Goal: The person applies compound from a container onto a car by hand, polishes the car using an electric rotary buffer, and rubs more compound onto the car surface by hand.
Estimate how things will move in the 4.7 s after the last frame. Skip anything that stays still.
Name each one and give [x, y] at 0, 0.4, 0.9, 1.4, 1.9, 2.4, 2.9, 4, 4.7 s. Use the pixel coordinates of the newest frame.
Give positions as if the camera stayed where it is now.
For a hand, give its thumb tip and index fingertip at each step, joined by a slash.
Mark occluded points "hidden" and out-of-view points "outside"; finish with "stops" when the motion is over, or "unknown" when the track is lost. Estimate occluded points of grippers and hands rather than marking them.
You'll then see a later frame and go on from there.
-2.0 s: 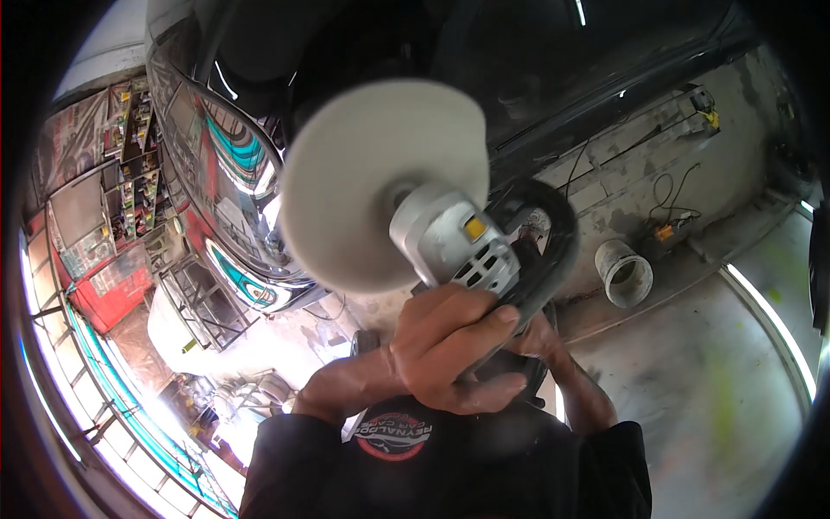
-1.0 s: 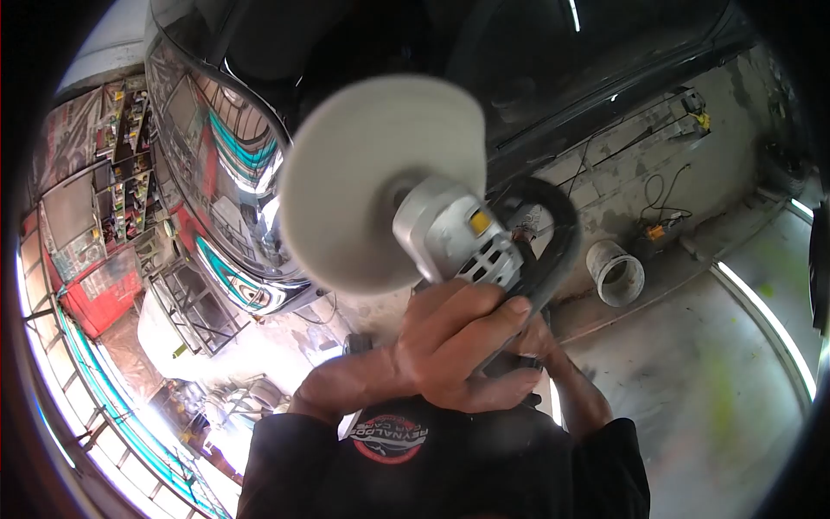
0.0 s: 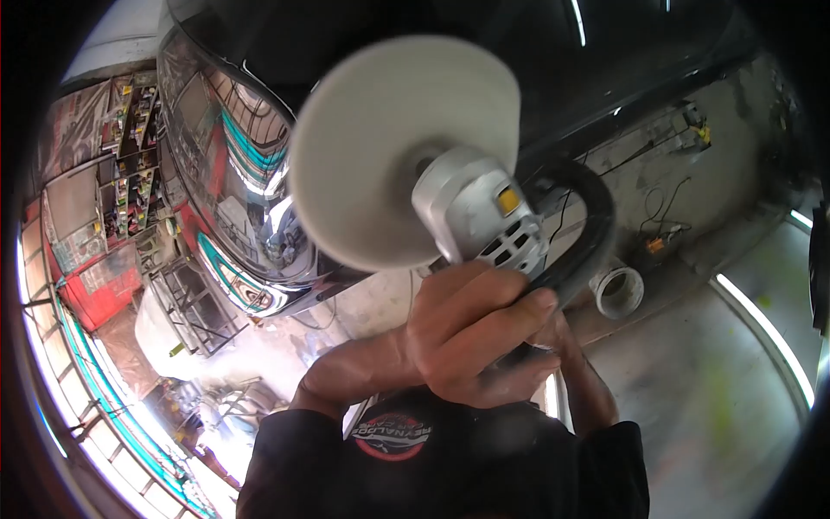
electric rotary buffer with white pad: [467, 205] [419, 237] [526, 85] [506, 111] [431, 254] [440, 252] [474, 212] [546, 87] [438, 173]
left hand: [547, 358]/[546, 298] [488, 379]/[480, 327] [687, 350]/[703, 225] [608, 373]/[599, 276] [492, 364]/[483, 322] [515, 355]/[502, 313] [564, 354]/[557, 301] [679, 212]/[654, 168] [447, 320]/[437, 277]
right hand: [498, 329]/[503, 282] [487, 341]/[497, 290] [530, 312]/[544, 257] [527, 312]/[544, 256] [483, 346]/[491, 304] [493, 344]/[497, 303] [509, 328]/[516, 284] [556, 300]/[565, 267] [507, 340]/[520, 289]

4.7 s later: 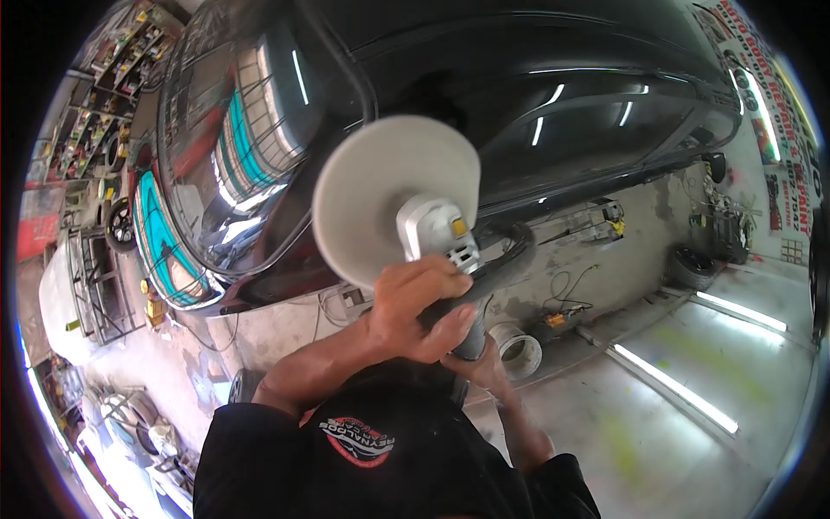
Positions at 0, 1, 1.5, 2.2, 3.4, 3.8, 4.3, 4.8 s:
electric rotary buffer with white pad: [433, 234] [637, 161] [596, 191] [655, 183] [647, 181] [489, 224] [647, 183] [523, 217]
left hand: [460, 307]/[460, 285] [706, 226]/[693, 204] [658, 256]/[659, 249] [709, 241]/[698, 230] [700, 249]/[688, 234] [584, 325]/[581, 289] [699, 248]/[688, 234] [585, 302]/[593, 276]
right hand: [442, 360]/[453, 326] [558, 291]/[558, 281] [530, 325]/[530, 302] [573, 295]/[572, 283] [562, 293]/[563, 281] [476, 352]/[479, 314] [567, 290]/[568, 275] [494, 333]/[501, 303]

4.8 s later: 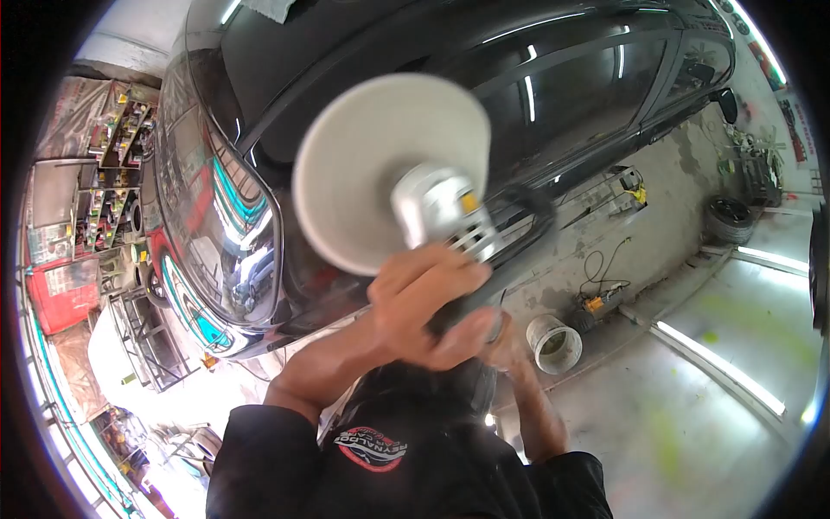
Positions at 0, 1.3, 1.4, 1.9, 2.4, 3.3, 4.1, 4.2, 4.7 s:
electric rotary buffer with white pad: [436, 210] [370, 292] [384, 278] [378, 281] [409, 214] [408, 176] [533, 46] [563, 30] [435, 101]
left hand: [479, 306]/[481, 271] [384, 361]/[376, 334] [390, 353]/[380, 326] [374, 354]/[350, 336] [408, 313]/[385, 287] [385, 278]/[362, 247] [661, 33]/[620, 48] [687, 28]/[654, 39] [499, 130]/[462, 121]
right hand: [457, 341]/[468, 306] [406, 382]/[415, 346] [408, 373]/[421, 339] [394, 379]/[409, 345] [403, 356]/[422, 322] [435, 350]/[447, 318] [529, 266]/[535, 251] [554, 238]/[559, 222] [479, 319]/[495, 299]

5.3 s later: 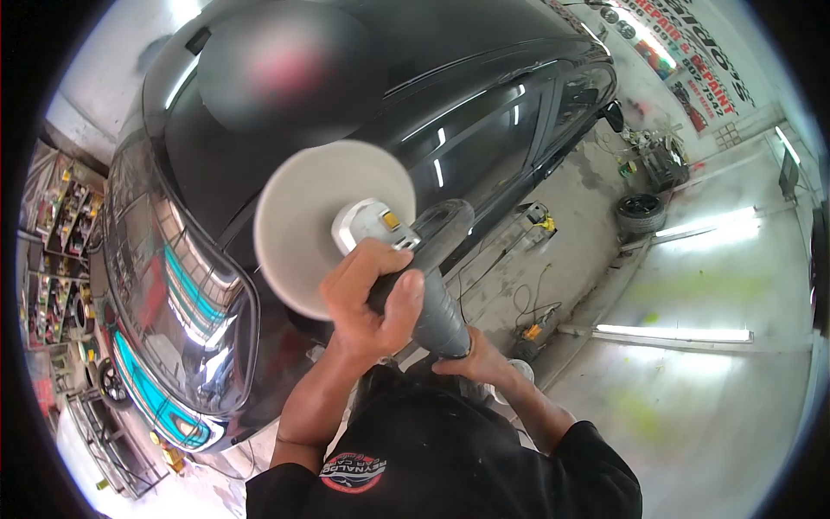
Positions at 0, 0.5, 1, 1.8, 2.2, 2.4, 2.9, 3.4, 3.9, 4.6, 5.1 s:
electric rotary buffer with white pad: [373, 236] [534, 145] [593, 111] [527, 164] [577, 134] [586, 124] [611, 103] [604, 104] [555, 145] [606, 104] [625, 89]
left hand: [412, 272]/[402, 264] [602, 158]/[591, 157] [643, 121]/[629, 122] [605, 180]/[595, 171] [632, 148]/[627, 142] [640, 135]/[635, 130] [650, 115]/[642, 112] [647, 116]/[641, 112] [626, 156]/[616, 142] [646, 115]/[642, 112] [656, 96]/[648, 95]
right hand: [437, 369]/[436, 336] [533, 270]/[527, 260] [581, 205]/[574, 201] [547, 272]/[531, 247] [584, 226]/[571, 209] [590, 211]/[580, 202] [606, 174]/[598, 167] [605, 179]/[595, 174] [580, 234]/[563, 217] [608, 180]/[597, 172] [617, 142]/[611, 138]

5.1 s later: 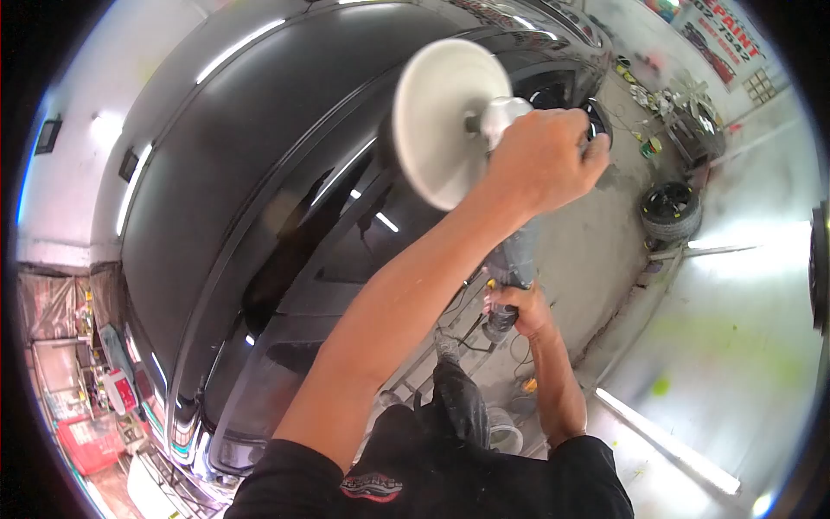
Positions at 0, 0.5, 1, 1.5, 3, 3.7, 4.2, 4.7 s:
electric rotary buffer with white pad: [503, 140] [424, 216] [515, 132] [402, 192] [192, 416] [191, 492] [197, 459] [270, 347]
left hand: [604, 143]/[573, 149] [521, 267]/[502, 252] [605, 140]/[578, 143] [459, 282]/[425, 263] [185, 502]/[170, 488] outside [194, 513]/[184, 505] [235, 448]/[212, 440]
right hand: [493, 296]/[491, 274] [457, 371]/[454, 342] [510, 284]/[509, 264] [448, 352]/[453, 329] [306, 477]/[307, 443] [249, 500]/[240, 471] [283, 487]/[277, 450] [364, 438]/[379, 391]

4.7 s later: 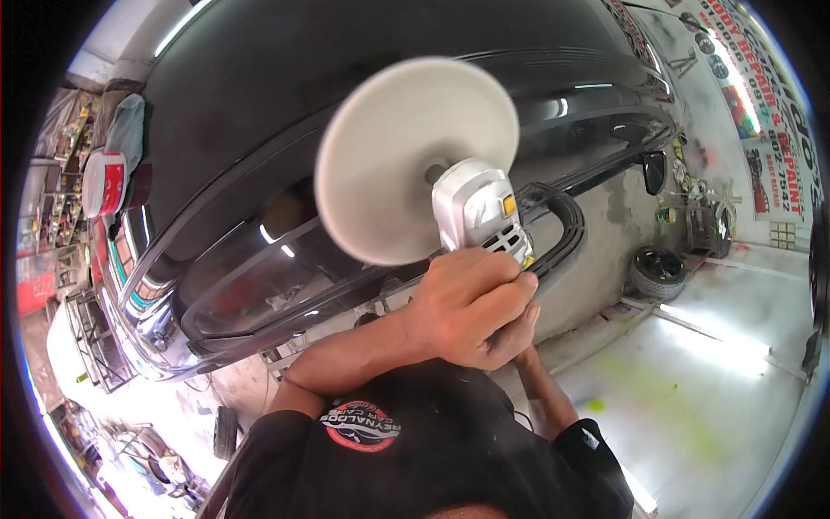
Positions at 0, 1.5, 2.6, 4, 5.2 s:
electric rotary buffer with white pad: [472, 208] [663, 152] [616, 161] [671, 146] [231, 424]
left hand: [515, 300]/[532, 282] [709, 190]/[703, 184] [683, 213]/[686, 209] [714, 180]/[708, 177] [223, 468]/[216, 465]
right hand: [465, 332]/[485, 292] [604, 254]/[601, 238] [561, 287]/[559, 258] [620, 236]/[614, 218] [337, 422]/[315, 397]

